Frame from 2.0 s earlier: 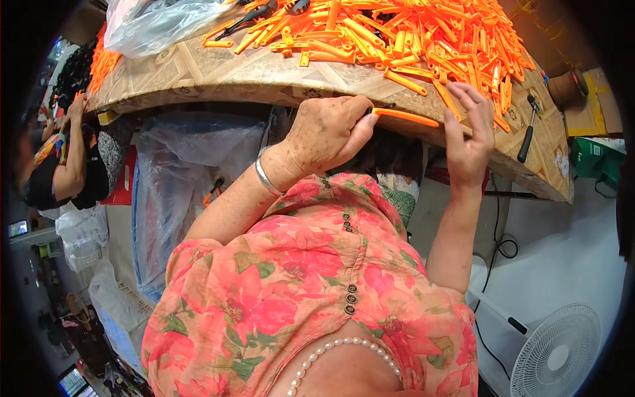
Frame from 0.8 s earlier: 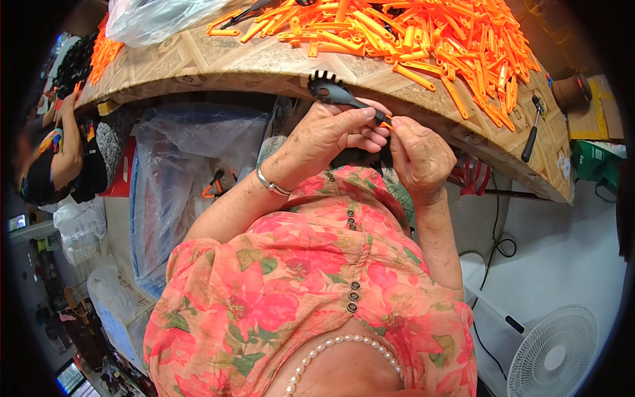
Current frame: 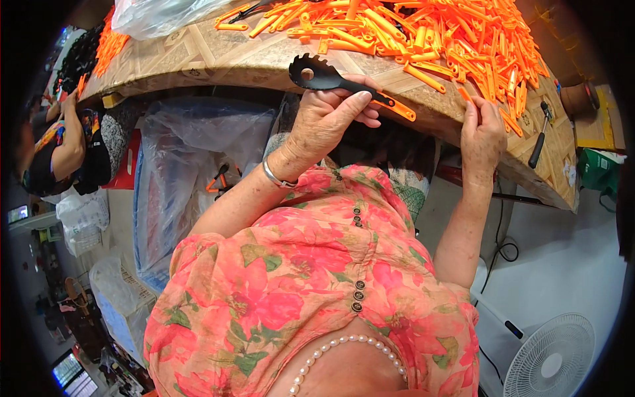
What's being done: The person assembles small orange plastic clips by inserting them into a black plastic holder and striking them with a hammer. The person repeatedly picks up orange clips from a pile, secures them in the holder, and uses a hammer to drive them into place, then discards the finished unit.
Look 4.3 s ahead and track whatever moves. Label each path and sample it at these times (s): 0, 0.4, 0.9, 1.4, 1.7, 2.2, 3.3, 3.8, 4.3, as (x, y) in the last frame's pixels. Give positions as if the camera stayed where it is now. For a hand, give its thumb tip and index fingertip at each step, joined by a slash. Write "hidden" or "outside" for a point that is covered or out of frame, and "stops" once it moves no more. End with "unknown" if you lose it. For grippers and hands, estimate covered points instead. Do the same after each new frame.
black pasta spoon with orange handle: (345, 84) (363, 97) (362, 105) (366, 117) (354, 127) (355, 134) (355, 153) (358, 138) (361, 115)
orange plastic handle piece: (469, 100) (406, 121) (403, 126) (403, 144) (397, 154) (403, 153) (403, 153) (400, 104) (383, 81)
left hand: (364, 94)/(375, 86) (383, 109)/(394, 105) (386, 124)/(394, 114) (390, 144)/(394, 133) (385, 151)/(392, 145) (388, 160)/(398, 139) (387, 155)/(399, 136) (368, 122)/(387, 130) (369, 103)/(380, 104)
right hand: (468, 102)/(470, 97) (411, 128)/(410, 110) (402, 134)/(404, 115) (394, 148)/(393, 140) (386, 159)/(392, 150) (396, 159)/(395, 147) (395, 154)/(399, 141) (400, 121)/(390, 100) (387, 105)/(378, 78)

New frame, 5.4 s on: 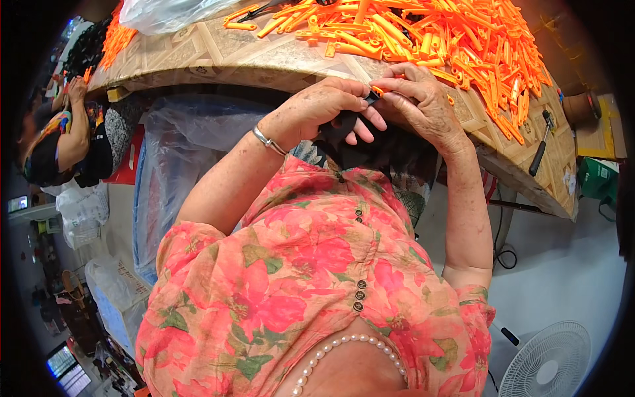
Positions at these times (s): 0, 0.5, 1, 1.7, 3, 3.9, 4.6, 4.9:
small hammer with black grip: (543, 142) (543, 142) (543, 142) (543, 139) (423, 115) (426, 119) (427, 115) (450, 113)
right hand: (387, 97)/(380, 85) (380, 94)/(373, 85) (378, 106)/(375, 80) (531, 153)/(543, 146) (436, 162)/(436, 128) (438, 161)/(441, 129) (434, 154)/(436, 122) (448, 155)/(454, 126)

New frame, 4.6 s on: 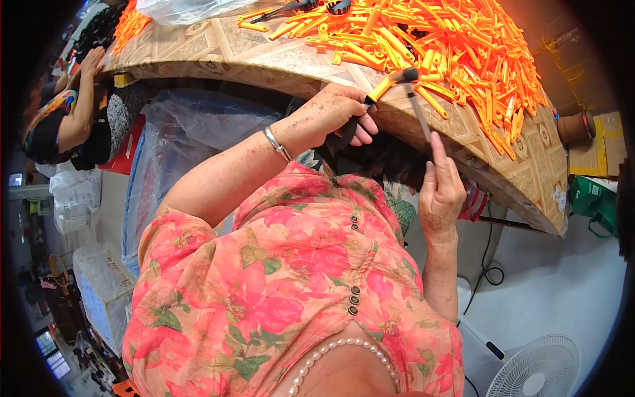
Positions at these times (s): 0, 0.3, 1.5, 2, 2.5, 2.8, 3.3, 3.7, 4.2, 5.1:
black pasta spoon with orange handle: (359, 111) (353, 117) (336, 105) (200, 147) hidden hidden hidden hidden hidden hidden
orange plastic handle piece: (383, 87) (381, 87) (358, 86) (203, 115) hidden hidden hidden hidden hidden hidden
small hammer with black grip: (424, 123) (445, 124) (397, 114) (550, 175) (539, 157) (537, 155) (541, 158) (537, 161) stops
orange plastic handle piece: hidden hidden hidden (322, 49) (322, 49) (323, 47) (359, 64) (391, 93) (420, 107) (418, 119)
black pasta spoon head: (339, 6) (339, 6) (339, 6) (339, 6) (339, 6) (339, 6) (339, 6) (339, 6) (345, 3) (380, 99)
left hand: (365, 105)/(374, 113) (360, 101)/(370, 111) (340, 100)/(347, 102) (199, 137)/(206, 133) (289, 71)/(282, 51) (327, 53)/(318, 41) (349, 66)/(356, 62) (377, 103)/(383, 99) (342, 20)/(339, 10) (356, 69)/(365, 77)
right hand: (428, 164)/(431, 133) (441, 165)/(448, 138) (414, 156)/(415, 125) (536, 184)/(548, 181) (528, 171)/(539, 165) (526, 171)/(538, 164) (515, 167)/(537, 164) (408, 119)/(414, 88) (424, 121)/(428, 106) (423, 132)/(421, 120)

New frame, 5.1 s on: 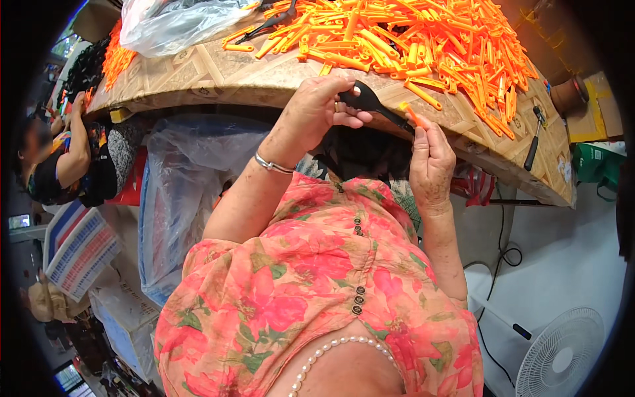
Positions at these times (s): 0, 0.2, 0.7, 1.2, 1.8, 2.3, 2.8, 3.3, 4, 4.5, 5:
orange plastic handle piece: (412, 115) (408, 121) (402, 132) (402, 134) (401, 134) (402, 143) (404, 147) (419, 159) (413, 169) (406, 133) (392, 107)
black pasta spoon head: (371, 102) (367, 100) (361, 90) (361, 87) (360, 86) (360, 95) (362, 100) (373, 133) (391, 165) hidden hidden
left hand: (344, 76)/(353, 83) (378, 106)/(384, 104) (377, 106)/(383, 101) (381, 109)/(386, 106) (380, 108)/(385, 107) (382, 116)/(384, 114) (384, 117)/(388, 121) (316, 105)/(400, 135) (396, 173)/(374, 166) (382, 133)/(370, 146) (372, 115)/(370, 135)
right hand: (418, 128)/(414, 116) (411, 131)/(407, 123) (406, 139)/(401, 120) (406, 139)/(400, 128) (403, 141)/(401, 128) (399, 141)/(397, 135) (399, 145)/(399, 138) (417, 161)/(420, 164) (402, 171)/(411, 169) (396, 134)/(401, 129) (460, 87)/(463, 83)

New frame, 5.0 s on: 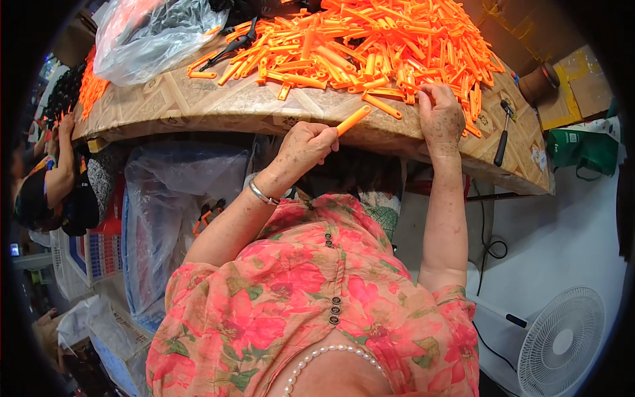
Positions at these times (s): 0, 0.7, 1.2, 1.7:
right hand: (421, 92)/(424, 87) (425, 79)/(431, 64) (421, 70)/(426, 64) (414, 74)/(414, 61)

